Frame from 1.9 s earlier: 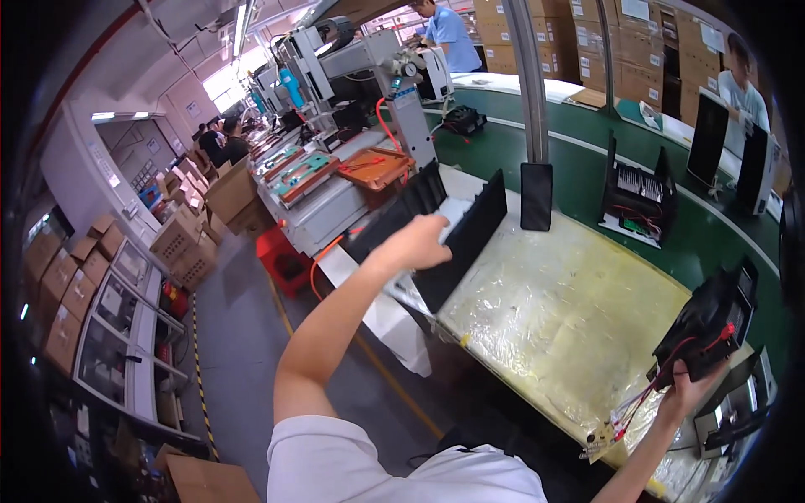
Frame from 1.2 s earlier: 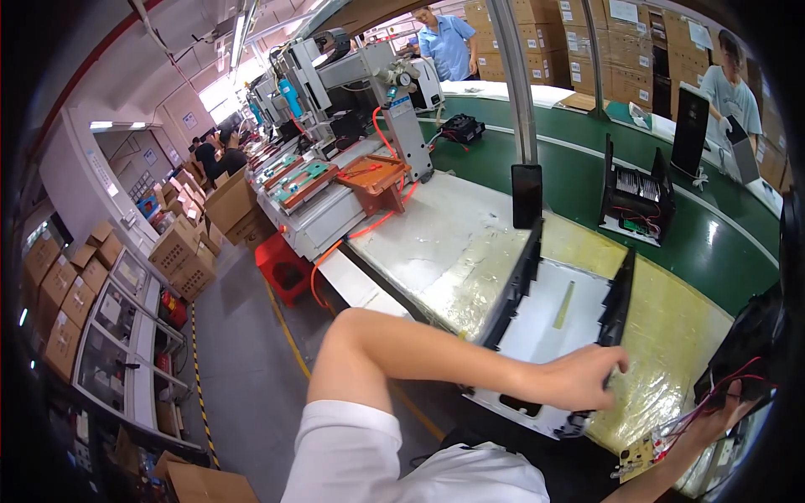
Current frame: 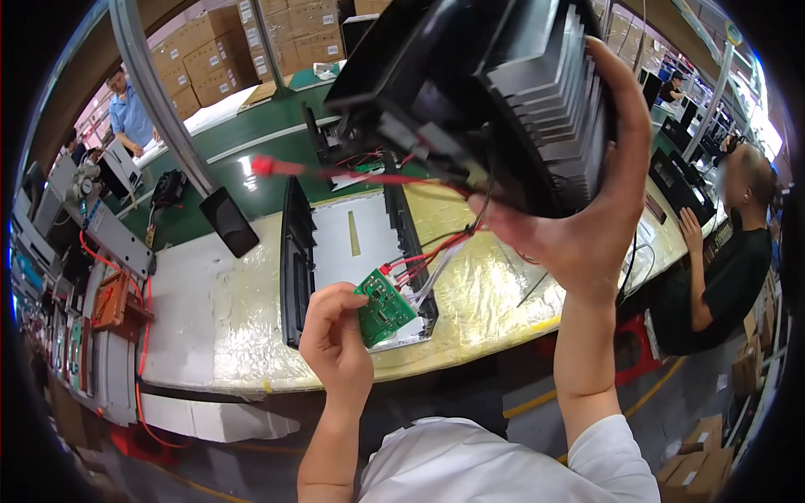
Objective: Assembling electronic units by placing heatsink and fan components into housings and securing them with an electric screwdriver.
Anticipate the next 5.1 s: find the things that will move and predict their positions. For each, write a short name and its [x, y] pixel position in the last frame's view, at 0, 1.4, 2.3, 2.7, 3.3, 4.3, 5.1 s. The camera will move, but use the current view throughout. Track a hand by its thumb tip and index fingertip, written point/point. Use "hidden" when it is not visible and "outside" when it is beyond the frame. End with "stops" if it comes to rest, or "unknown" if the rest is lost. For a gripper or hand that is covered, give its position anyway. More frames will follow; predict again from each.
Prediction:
black heatsink and fan assembly: [484, 101] [397, 218] stops
green wired circuit board: [382, 308] [423, 299] [419, 295] [416, 295] [414, 304] [427, 302] [432, 289]
black electric screwdriver: [604, 229] [604, 229] [617, 236] [684, 187] [677, 196] [524, 180] [700, 205]
left hand: [362, 312]/[352, 298] [423, 320]/[424, 298] [418, 314]/[422, 292] [414, 314]/[418, 292] [416, 322]/[418, 302] [428, 324]/[427, 304] [432, 311]/[433, 292]
right hand: [473, 197]/[588, 42] [608, 209]/[625, 195] [600, 232]/[617, 211] [639, 161]/[648, 149] [614, 168]/[607, 175] [410, 215]/[456, 164] [634, 160]/[637, 155]

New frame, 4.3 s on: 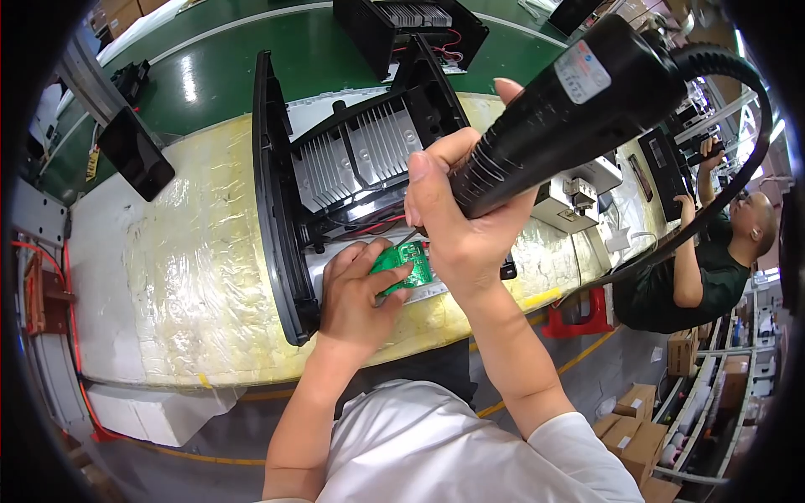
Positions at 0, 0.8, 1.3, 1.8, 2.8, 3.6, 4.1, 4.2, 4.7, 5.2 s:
green wired circuit board: [402, 267] [409, 248] stops
black electric screwdriver: [553, 126] [738, 225] [686, 156] [661, 163] [526, 107] [691, 159] [729, 282] [727, 304] [614, 215] [602, 181]
left hand: [403, 297]/[403, 271] [408, 279]/[412, 253] [399, 297]/[396, 257] [400, 315]/[396, 278] [400, 313]/[396, 282] [384, 302]/[391, 262] [393, 312]/[399, 276] [395, 314]/[401, 278] stops
right hand: [416, 155]/[506, 84] [721, 180]/[723, 175] [649, 145]/[664, 132] [509, 155]/[546, 112] [382, 170]/[446, 82] [651, 139]/[689, 127] [748, 258]/[724, 271] [745, 289]/[711, 297] [452, 230]/[488, 174] [432, 235]/[496, 138]

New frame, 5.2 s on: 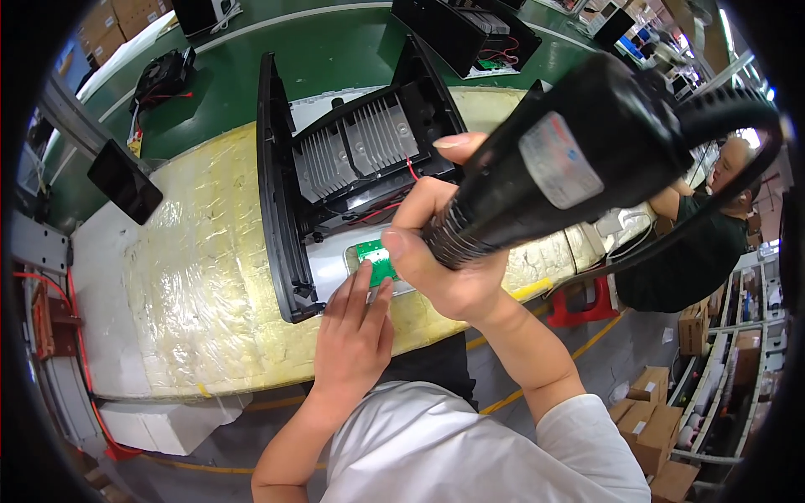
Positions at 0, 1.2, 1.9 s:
black heatsink and fan assembly: [358, 153] [358, 153] [375, 139]
black electric screwdriver: [547, 166] [669, 197] [614, 164]
left hand: [381, 319]/[385, 285] [375, 227]/[380, 132] [379, 209]/[388, 76]
right hand: [379, 241]/[432, 136] [659, 182]/[661, 159] [488, 217]/[488, 155]

